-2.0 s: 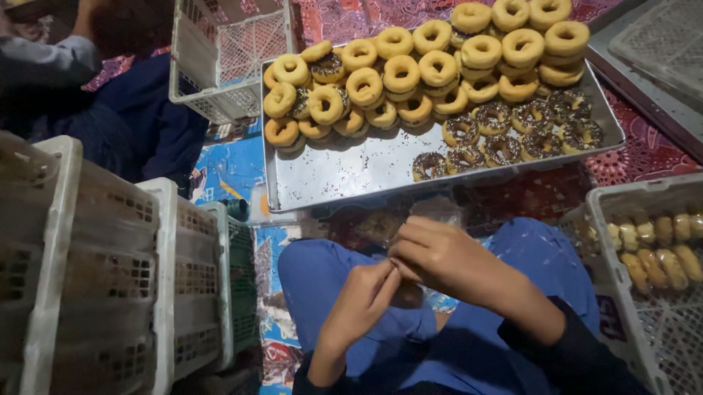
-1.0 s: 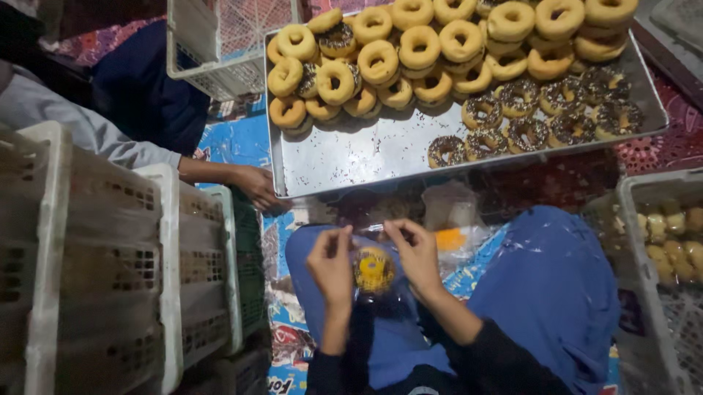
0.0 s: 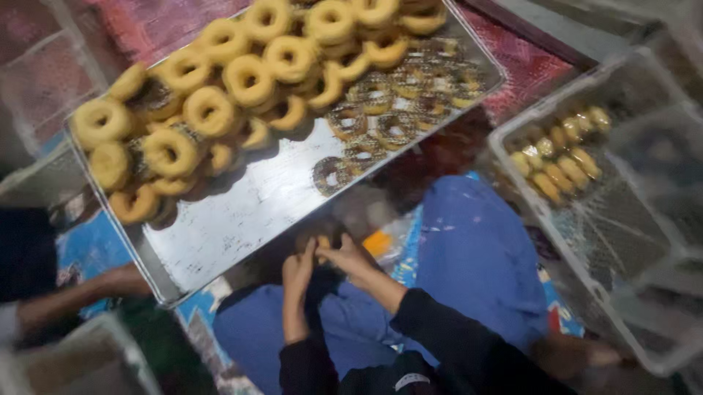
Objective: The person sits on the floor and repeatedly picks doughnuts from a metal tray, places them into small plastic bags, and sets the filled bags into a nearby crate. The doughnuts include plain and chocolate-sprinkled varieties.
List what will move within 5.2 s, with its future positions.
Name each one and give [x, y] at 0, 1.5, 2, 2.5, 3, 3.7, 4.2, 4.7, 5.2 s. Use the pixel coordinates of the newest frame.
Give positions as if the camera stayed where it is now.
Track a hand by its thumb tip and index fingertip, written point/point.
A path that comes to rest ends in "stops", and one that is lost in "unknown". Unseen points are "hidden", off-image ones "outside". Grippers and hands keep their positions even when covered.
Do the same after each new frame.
bagged chocolate-sprinkled doughnut: [324, 244] [589, 145] [603, 151] stops
chocolate-sprinkled doughnut: [332, 176] [332, 176] [332, 176] [332, 176] [332, 176] [299, 306] [295, 311] [338, 349] [333, 346]
clear plastic bag with yellow logo: hidden hidden hidden [359, 241] [274, 272] [245, 282] [288, 310] [332, 351] [329, 343]
left hand: [317, 240]/[292, 229] [321, 290]/[316, 264] [312, 328]/[310, 305] [351, 232]/[339, 229] [237, 272]/[246, 263] [219, 290]/[227, 269] [243, 286]/[238, 269] [322, 310]/[325, 315] [310, 319]/[314, 308]
right hand: [319, 248]/[330, 233] [568, 134]/[596, 125] [351, 212]/[350, 204] [374, 243]/[362, 234] [310, 249]/[320, 223] [321, 315]/[321, 240] [296, 321]/[273, 321] [316, 335]/[293, 323] [322, 340]/[303, 328]

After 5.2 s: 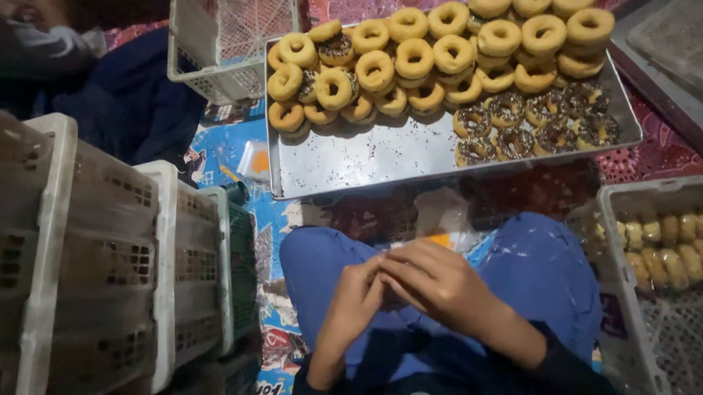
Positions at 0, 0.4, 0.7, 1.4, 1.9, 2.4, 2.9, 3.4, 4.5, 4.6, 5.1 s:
chocolate-sprinkled doughnut: [399, 295] [394, 293] [369, 233] [368, 233] [373, 280] [360, 251] [394, 220] stops
chocolate-sprinkled doughnut: [476, 153] [476, 153] [476, 153] [476, 153] [476, 153] [476, 153] [476, 153] [475, 146] [419, 238] [409, 235] [405, 265]
clear plastic bag with yellow logo: [399, 290] [396, 287] [368, 235] [367, 237] [372, 277] [359, 254] [395, 223] hidden hidden hidden hidden
clear plastic bag with yellow logo: hidden hidden hidden hidden hidden hidden [446, 233] [376, 217] [390, 231] [393, 230] [378, 260]
left hand: [387, 266]/[391, 261] [384, 269]/[391, 262] [361, 257]/[348, 231] [320, 254]/[320, 254] [347, 248]/[350, 251] [345, 254]/[340, 262] [446, 230]/[442, 236] [355, 202]/[362, 200] [371, 230]/[377, 214] [365, 231]/[372, 209] [390, 269]/[378, 207]
right hand: [402, 278]/[395, 259] [449, 227]/[453, 215] [425, 270]/[432, 208] [380, 250]/[376, 255] [385, 243]/[382, 242] [426, 240]/[428, 236] [451, 250]/[448, 241] [445, 178]/[480, 162] [419, 261]/[474, 178] [413, 263]/[471, 184] [398, 286]/[477, 218]

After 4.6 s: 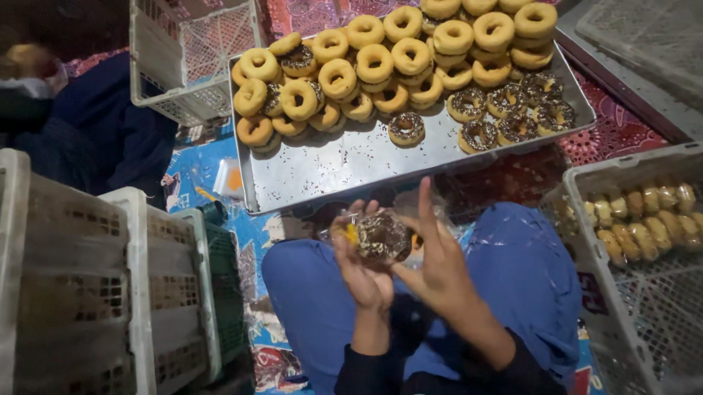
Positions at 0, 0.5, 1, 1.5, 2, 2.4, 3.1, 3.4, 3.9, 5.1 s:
chocolate-sprinkled doughnut: [381, 238] [376, 269] [383, 243] [403, 284] [405, 297] [373, 286] [360, 293] [316, 251] [320, 259] hidden
clear plastic bag with yellow logo: [365, 235] [349, 266] [377, 246] [400, 280] [404, 296] [373, 284] [360, 291] [316, 253] [319, 261] hidden
left hand: [339, 239]/[344, 217] [360, 274]/[346, 214] [339, 246]/[336, 238] [386, 257]/[388, 250] [376, 278]/[381, 278] [359, 267]/[368, 254] [338, 255]/[346, 256] [300, 261]/[305, 260] [305, 277]/[302, 282] [370, 224]/[379, 210]
right hand: [388, 266]/[433, 183] [373, 290]/[440, 216] [386, 258]/[379, 248] [397, 259]/[391, 236] [404, 278]/[387, 262] [449, 226]/[455, 213] [368, 269]/[363, 265] [362, 247]/[358, 252] [343, 275]/[343, 281] [399, 270]/[400, 233]

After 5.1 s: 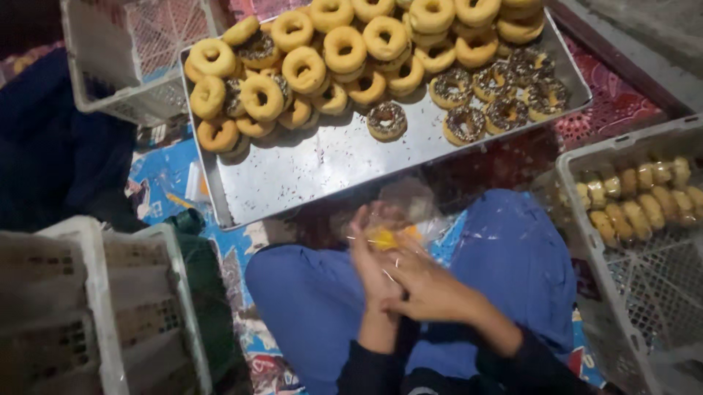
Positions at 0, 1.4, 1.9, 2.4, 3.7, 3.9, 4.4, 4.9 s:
chocolate-sprinkled doughnut: [354, 235] [354, 235] [354, 235] [354, 235] [354, 235] [354, 235] [354, 235] [372, 243]
chocolate-sprinkled doughnut: [387, 121] [367, 238] [350, 271] [335, 272] [340, 263] [346, 317] [319, 302] [370, 245]
clear plastic bag with yellow logo: [381, 239] [324, 239] [326, 254] [324, 261] [341, 258] [347, 310] [321, 300] hidden
left hand: [355, 234]/[364, 216] [307, 254]/[292, 220] [317, 273]/[276, 212] [300, 255]/[297, 225] [338, 305]/[307, 277] [314, 282]/[319, 269] [299, 297]/[298, 300] [353, 232]/[349, 238]
right hand: [389, 281]/[388, 241] [381, 263]/[418, 190] [371, 286]/[397, 206] [372, 286]/[358, 284] [349, 288]/[350, 244] [339, 293]/[336, 267] [346, 289]/[344, 298] [361, 234]/[374, 232]

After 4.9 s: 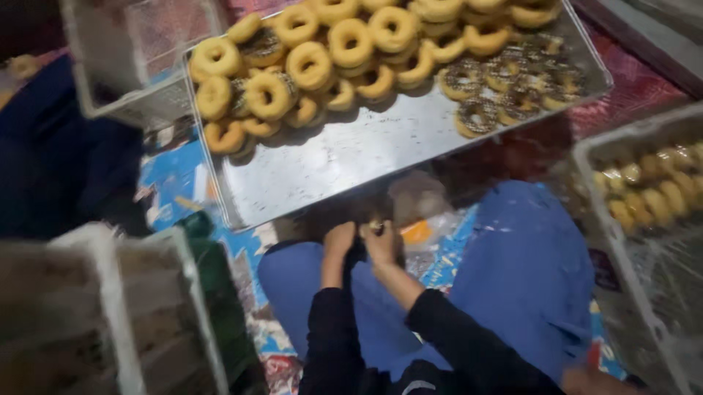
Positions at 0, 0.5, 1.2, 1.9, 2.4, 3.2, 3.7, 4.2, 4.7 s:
chocolate-sprinkled doughnut: [373, 228] [460, 246] [615, 242] [623, 250] stops
chocolate-sprinkled doughnut: [371, 232] [446, 267] hidden hidden hidden hidden hidden hidden hidden
chocolate-sprinkled doughnut: [477, 117] [477, 117] [477, 117] [477, 117] [477, 117] [477, 117] [417, 108] [348, 227] [414, 305]
chocolate-sprinkled doughnut: [461, 80] [461, 80] [461, 80] [461, 80] [461, 80] [461, 80] [434, 72] [441, 82] [441, 82]
clear plastic bag with yellow logo: hidden hidden hidden [407, 231] [396, 231] [359, 207] [324, 206] [339, 226] [413, 302]
left hand: [354, 219]/[350, 225] [454, 272]/[428, 212] [403, 247]/[425, 221] [399, 257]/[389, 235] [402, 252]/[399, 226] [326, 195]/[335, 189] [283, 211]/[300, 200] [328, 227]/[320, 194] [398, 265]/[404, 259]
right hand: [362, 220]/[375, 218] [445, 271]/[464, 221] [598, 246]/[627, 234] [410, 208]/[414, 197] [404, 199]/[400, 189] [422, 180]/[423, 173] [414, 127]/[434, 74] [370, 256]/[370, 210] [395, 264]/[388, 244]

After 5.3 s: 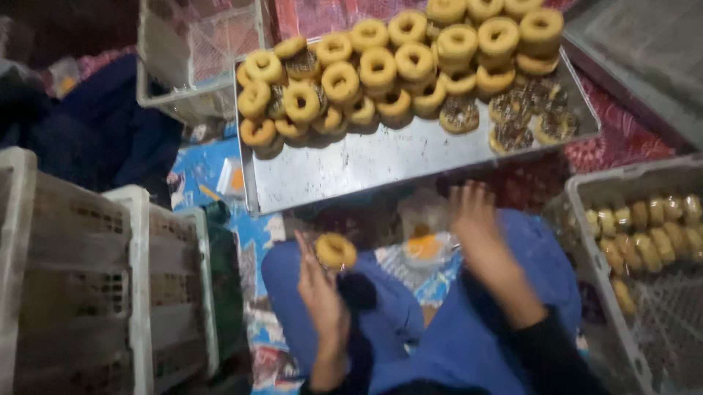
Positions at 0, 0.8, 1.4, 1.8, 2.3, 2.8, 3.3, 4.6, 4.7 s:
chocolate-sprinkled doughnut: [335, 251] [319, 246] [361, 228] [368, 219] [368, 219] hidden hidden hidden hidden
chocolate-sprinkled doughnut: [459, 114] [459, 114] [459, 114] [459, 114] [459, 114] [454, 105] [422, 138] [337, 251] [339, 251]
clear plastic bag with yellow logo: [335, 252] [319, 245] [361, 228] [368, 219] [368, 219] hidden hidden hidden hidden
clear plastic bag with yellow logo: hidden hidden [416, 249] [421, 245] [440, 211] [282, 222] [289, 230] [333, 247] [340, 250]
left hand: [317, 253]/[313, 232] [304, 254]/[304, 257] [362, 238]/[353, 242] [425, 267]/[409, 243] [456, 232]/[461, 218] [249, 213]/[256, 208] [248, 230]/[247, 216] [341, 248]/[352, 222] [337, 245]/[347, 224]
right hand: [438, 231]/[441, 190] [341, 245]/[341, 255] [418, 224]/[419, 210] [422, 212]/[417, 197] [447, 236]/[441, 216] [441, 126]/[452, 126] [426, 157]/[452, 95] [369, 274]/[363, 253] [380, 284]/[368, 279]

